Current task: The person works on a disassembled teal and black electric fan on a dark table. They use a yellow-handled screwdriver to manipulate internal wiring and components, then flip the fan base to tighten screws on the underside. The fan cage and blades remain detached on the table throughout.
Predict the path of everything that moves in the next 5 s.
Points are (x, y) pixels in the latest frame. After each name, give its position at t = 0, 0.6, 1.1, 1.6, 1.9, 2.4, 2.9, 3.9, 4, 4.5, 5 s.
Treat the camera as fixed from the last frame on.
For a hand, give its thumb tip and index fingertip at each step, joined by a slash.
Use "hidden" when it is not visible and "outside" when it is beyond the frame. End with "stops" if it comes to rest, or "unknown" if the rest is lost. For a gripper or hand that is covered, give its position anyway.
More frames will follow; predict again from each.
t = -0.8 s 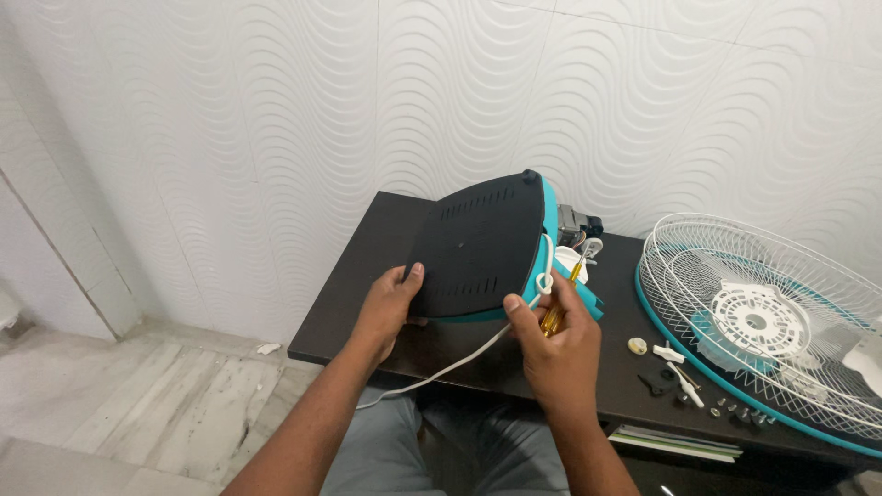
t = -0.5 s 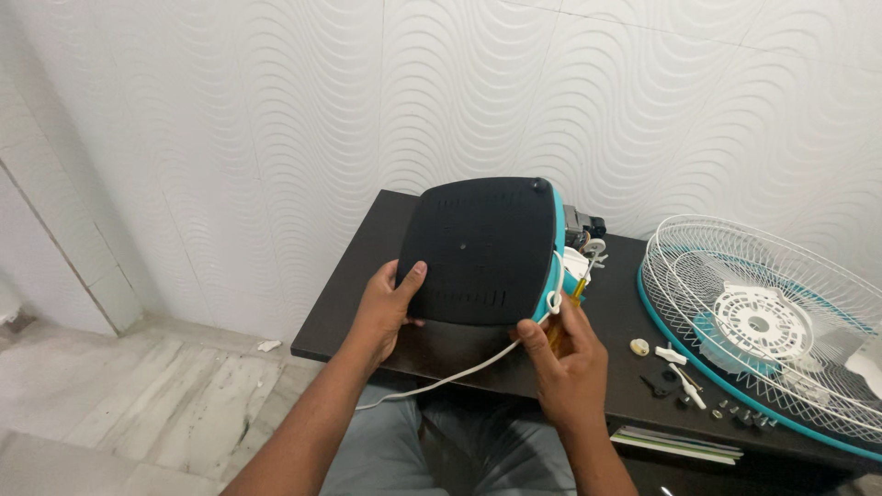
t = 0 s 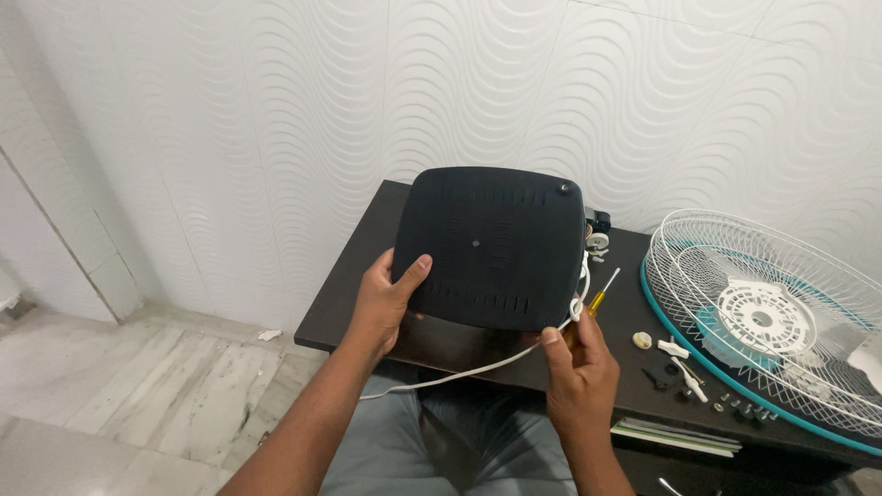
teal and black fan base: (488, 247) (498, 253) (510, 257) (523, 256) (522, 258) (518, 258) (516, 257) (509, 273) (508, 275) (510, 279) (500, 282)
yellow-handled screwdriver: (595, 303) (594, 319) (595, 323) hidden hidden hidden hidden (598, 322) (596, 327) (595, 329) (587, 328)
left hand: (428, 255)/(424, 254) (434, 260)/(431, 240) (424, 257)/(427, 240) (407, 250)/(434, 235) (430, 264)/(434, 235) (427, 258)/(440, 239) (423, 253)/(442, 260) (409, 250)/(401, 301) (412, 251)/(401, 303) (420, 257)/(400, 310) (413, 256)/(418, 278)
right hand: (549, 327)/(561, 299) (563, 341)/(561, 309) (580, 340)/(556, 318) (591, 328)/(560, 329) (591, 327)/(559, 325) (586, 325)/(557, 325) (585, 324)/(557, 321) (586, 320)/(560, 328) (585, 322)/(564, 327) (584, 324)/(561, 333) (575, 324)/(554, 333)

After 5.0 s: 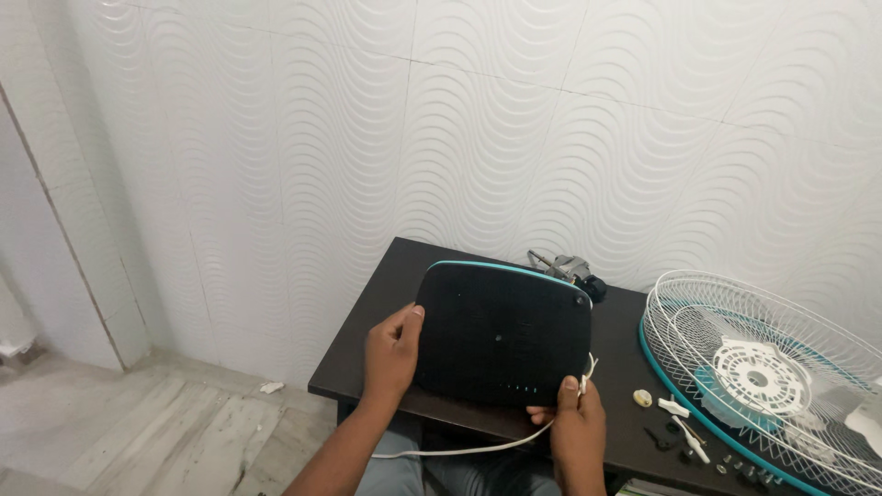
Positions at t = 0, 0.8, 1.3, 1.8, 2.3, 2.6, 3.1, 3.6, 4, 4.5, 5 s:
teal and black fan base: (502, 332) (497, 332) (488, 330) (485, 332) (480, 340) (486, 347) stops
yellow-handled screwdriver: (586, 379) (578, 385) (567, 384) (580, 385) (619, 385) (610, 376) (604, 374) (604, 367) (577, 377) (612, 375) (614, 375)
left hand: (421, 305)/(424, 326) (570, 335)/(571, 293) (570, 344)/(564, 301) (572, 349)/(568, 303) (569, 347)/(572, 311) (572, 343)/(596, 327) (573, 349)/(585, 331) (574, 348)/(587, 328) (576, 352)/(592, 335) stops
right hand: (573, 375)/(554, 383) (556, 375)/(546, 379) (534, 375)/(538, 382) (547, 380)/(547, 391) (608, 407)/(629, 380) (615, 391)/(616, 381) (604, 371)/(609, 368) (593, 361)/(604, 353) (556, 379)/(560, 366) (603, 372)/(622, 388) (614, 380)/(629, 394)

